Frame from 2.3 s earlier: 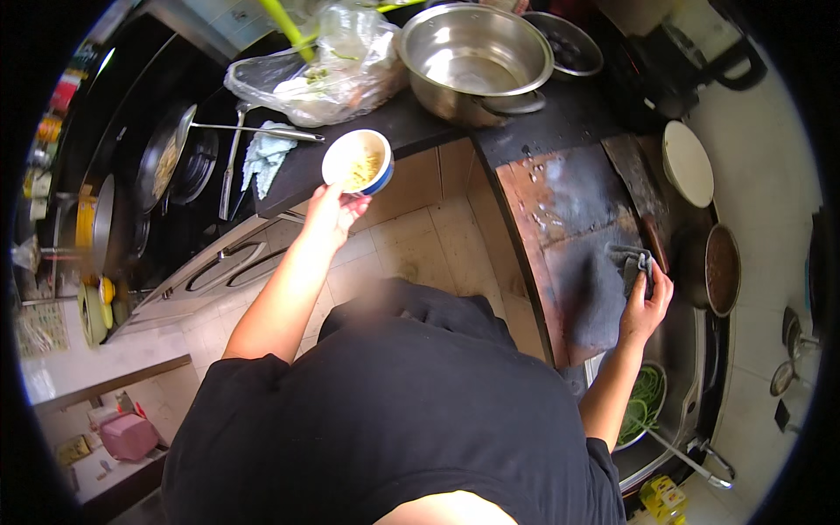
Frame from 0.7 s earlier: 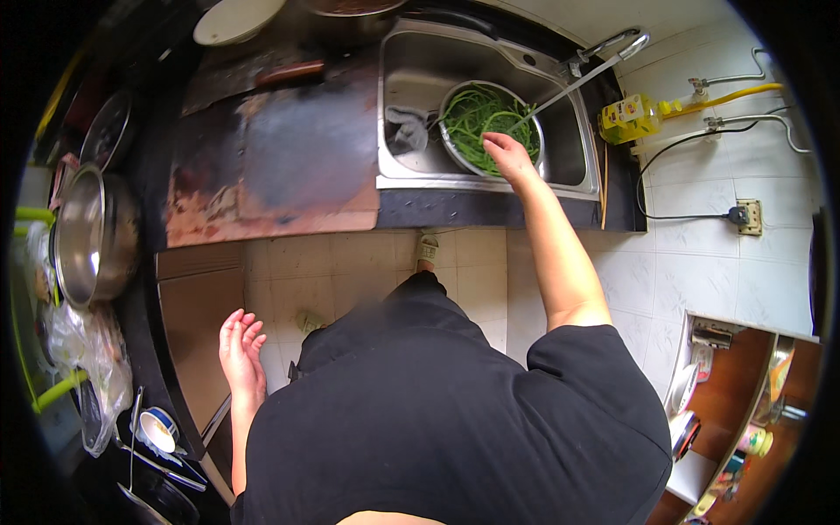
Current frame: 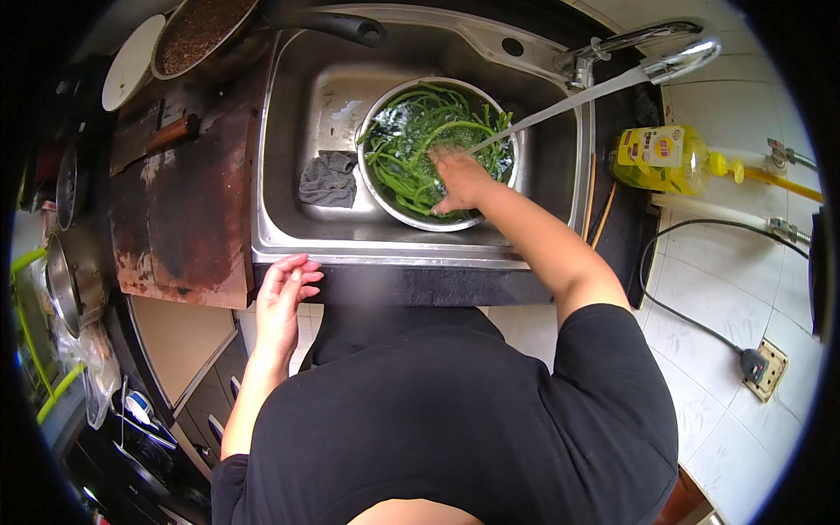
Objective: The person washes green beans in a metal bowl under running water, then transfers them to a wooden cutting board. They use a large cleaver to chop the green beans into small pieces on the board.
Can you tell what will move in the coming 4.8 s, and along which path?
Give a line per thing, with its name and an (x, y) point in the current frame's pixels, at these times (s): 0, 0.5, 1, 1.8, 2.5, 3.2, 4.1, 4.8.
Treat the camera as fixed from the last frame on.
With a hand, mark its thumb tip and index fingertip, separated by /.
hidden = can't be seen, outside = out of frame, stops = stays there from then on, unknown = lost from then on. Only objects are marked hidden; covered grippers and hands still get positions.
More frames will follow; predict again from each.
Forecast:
pile of long green beans: (427, 144) (426, 150) (450, 153) (435, 151) (440, 155) (439, 157) (424, 135) (348, 139)
left hand: (297, 270)/(304, 256) (323, 253)/(330, 241) (306, 255)/(314, 244) (400, 175)/(391, 152) (429, 140)/(426, 135) (419, 161)/(404, 131) (426, 138)/(433, 130) (297, 121)/(366, 105)
right hand: (438, 198)/(433, 152) (442, 164)/(454, 151) (470, 155)/(467, 142) (455, 143)/(473, 109) (463, 148)/(458, 137) (467, 157)/(474, 122) (434, 117)/(445, 123) (483, 135)/(465, 135)

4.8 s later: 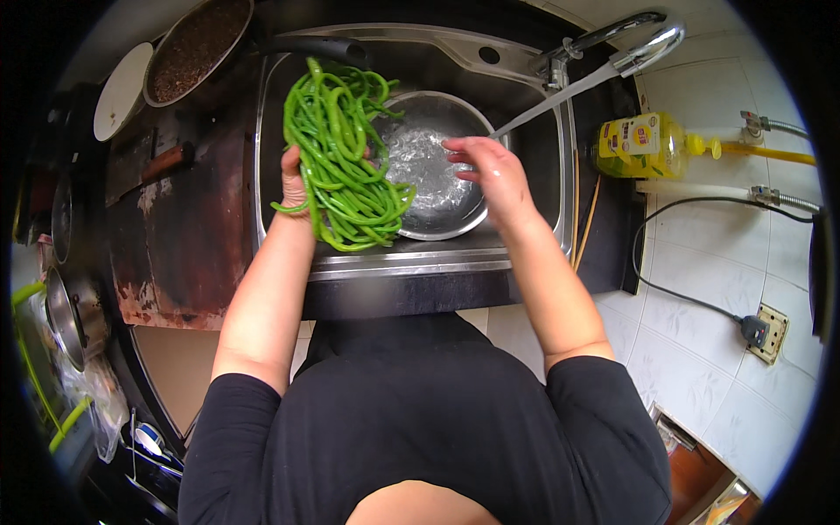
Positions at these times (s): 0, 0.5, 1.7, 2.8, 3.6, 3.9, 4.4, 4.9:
pile of long green beans: (339, 157) (272, 166) (219, 222) (247, 196) (241, 196) (261, 190) (426, 145) (412, 159)
metal washing bowl: (428, 165) (424, 165) (421, 160) (418, 157) (420, 127) (446, 148) (436, 161) (417, 162)
left hand: (290, 143)/(353, 123) (214, 171)/(274, 127) (172, 255)/(232, 197) (196, 214)/(259, 160) (181, 213)/(245, 159) (201, 199)/(267, 152) (407, 119)/(421, 120) (374, 180)/(364, 176)
right hand: (467, 142)/(449, 143) (483, 187)/(487, 192) (340, 143)/(343, 129) (477, 182)/(483, 189) (470, 194)/(482, 203) (490, 177)/(503, 185) (499, 183)/(509, 191) (452, 139)/(458, 125)

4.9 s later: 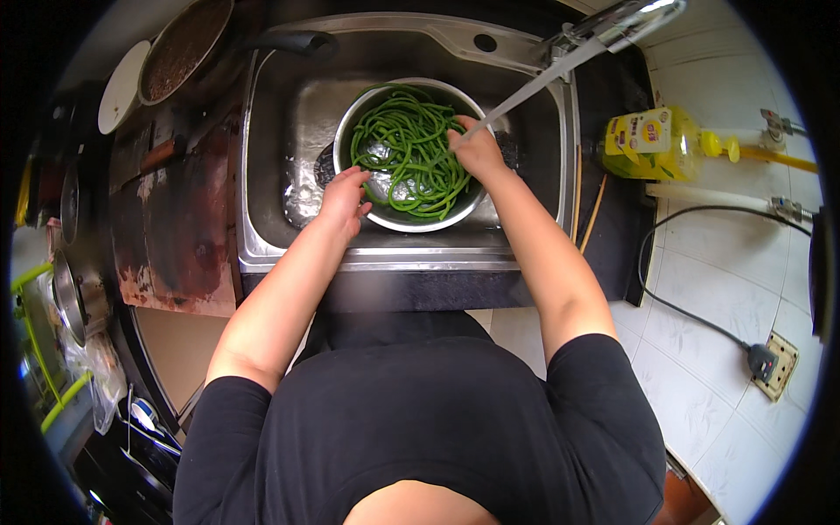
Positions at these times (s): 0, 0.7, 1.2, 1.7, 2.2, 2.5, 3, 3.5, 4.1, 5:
left hand: (366, 172)/(359, 167) (385, 192)/(384, 197) (382, 193)/(382, 199) (382, 194)/(382, 197) (381, 200)/(380, 198) (378, 199)/(377, 201) (380, 200)/(378, 202) (386, 203)/(378, 197) (383, 200)/(378, 199) (417, 139)/(418, 146)
right hand: (450, 132)/(459, 117) (434, 160)/(434, 133) (410, 144)/(415, 122) (421, 142)/(425, 131) (418, 175)/(431, 128) (439, 148)/(434, 131) (402, 185)/(407, 131) (432, 146)/(427, 142) (426, 157)/(439, 132) (416, 146)/(434, 143)

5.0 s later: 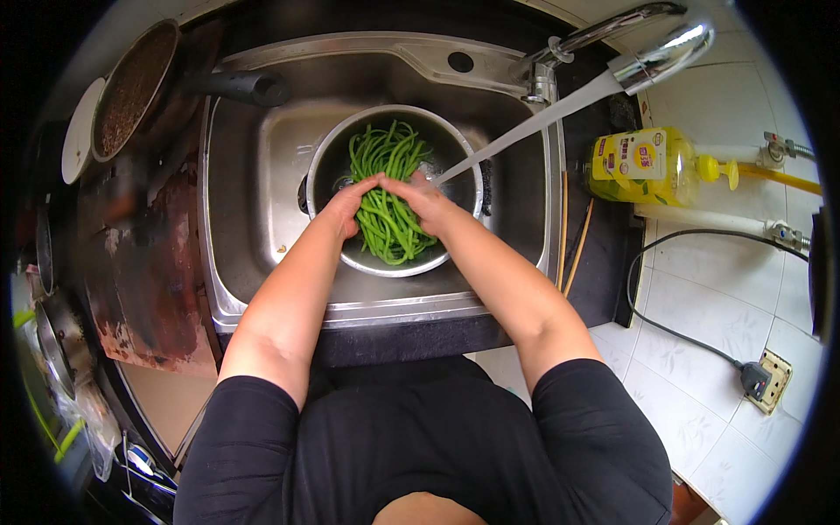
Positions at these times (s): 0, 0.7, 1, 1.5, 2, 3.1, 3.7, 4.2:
pile of long green beans: (390, 193) (390, 190) (390, 185) (390, 190) (393, 194) (377, 209) stops
handful of long green beans: hidden hidden hidden hidden hidden (392, 223) (379, 226) (384, 260)
left hand: (386, 173)/(388, 177) (376, 170)/(356, 170) (387, 186)/(349, 151) (377, 178)/(358, 176) (359, 183)/(340, 165) (378, 238)/(381, 226) (291, 247)/(296, 238) (317, 237)/(334, 216)
right hand: (386, 180)/(405, 171) (384, 175)/(421, 165) (413, 183)/(402, 172) (397, 169)/(429, 174) (421, 175)/(441, 152) (395, 200)/(383, 210) (476, 169)/(466, 169) (447, 196)/(434, 184)

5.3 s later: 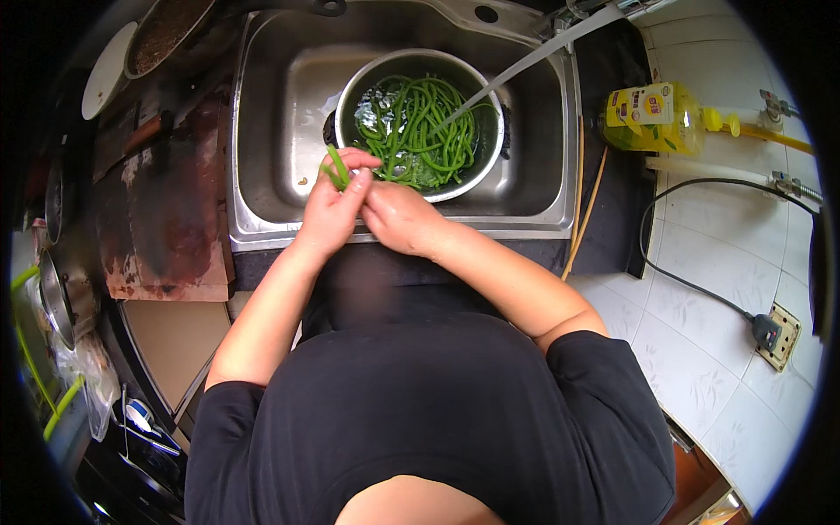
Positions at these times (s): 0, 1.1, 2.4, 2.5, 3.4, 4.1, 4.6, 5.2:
handful of long green beans: (339, 171) (366, 166) (201, 187) (199, 193) (354, 174) (354, 168) (351, 172) (375, 169)
left hand: (371, 176)/(372, 159) (398, 165)/(405, 152) (72, 263)/(119, 246) (83, 232)/(126, 213) (339, 126)/(369, 124) (376, 149)/(392, 134) (369, 155)/(388, 125) (396, 186)/(403, 170)
right hand: (357, 210)/(359, 201) (442, 123)/(421, 122) (435, 148)/(437, 132) (436, 131)/(439, 118) (414, 189)/(398, 175) (415, 111)/(394, 122) (374, 175)/(375, 169) (392, 172)/(397, 163)

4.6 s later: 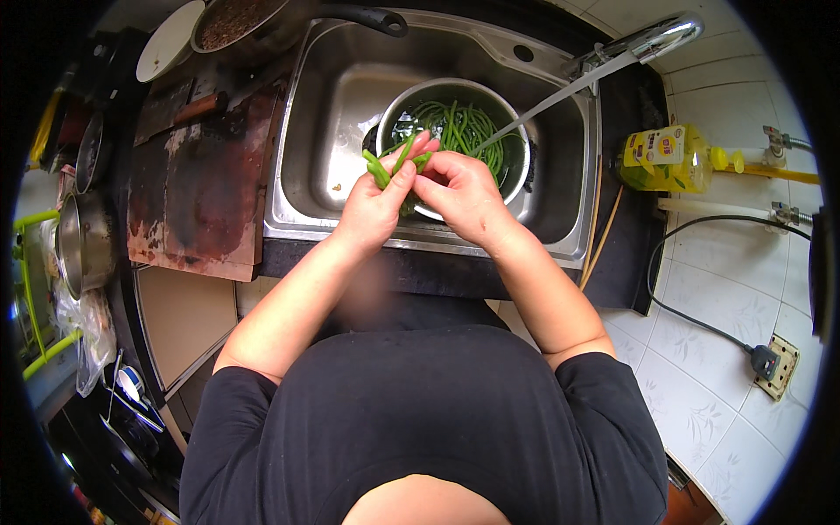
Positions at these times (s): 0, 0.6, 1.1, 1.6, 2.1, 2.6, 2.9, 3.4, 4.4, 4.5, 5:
handful of long green beans: (392, 176) (413, 178) (275, 160) (297, 170) (357, 176) (394, 179) (389, 178) (380, 177) (373, 182) (371, 182) (393, 167)
left hand: (411, 162)/(430, 140) (430, 196)/(436, 184) (189, 122)/(215, 97) (291, 130)/(310, 112) (374, 151)/(388, 150) (401, 144)/(413, 135) (394, 147)/(403, 131) (375, 143)/(395, 128) (381, 151)/(395, 142) (383, 150)/(396, 143) (416, 145)/(422, 137)
right hand: (413, 182)/(414, 178) (428, 182)/(433, 175) (579, 93)/(576, 97) (491, 140)/(500, 139) (484, 184)/(478, 178) (440, 176)/(437, 167) (433, 196)/(429, 180) (434, 200)/(428, 186) (479, 185)/(475, 185) (475, 184)/(471, 183) (454, 154)/(453, 140)

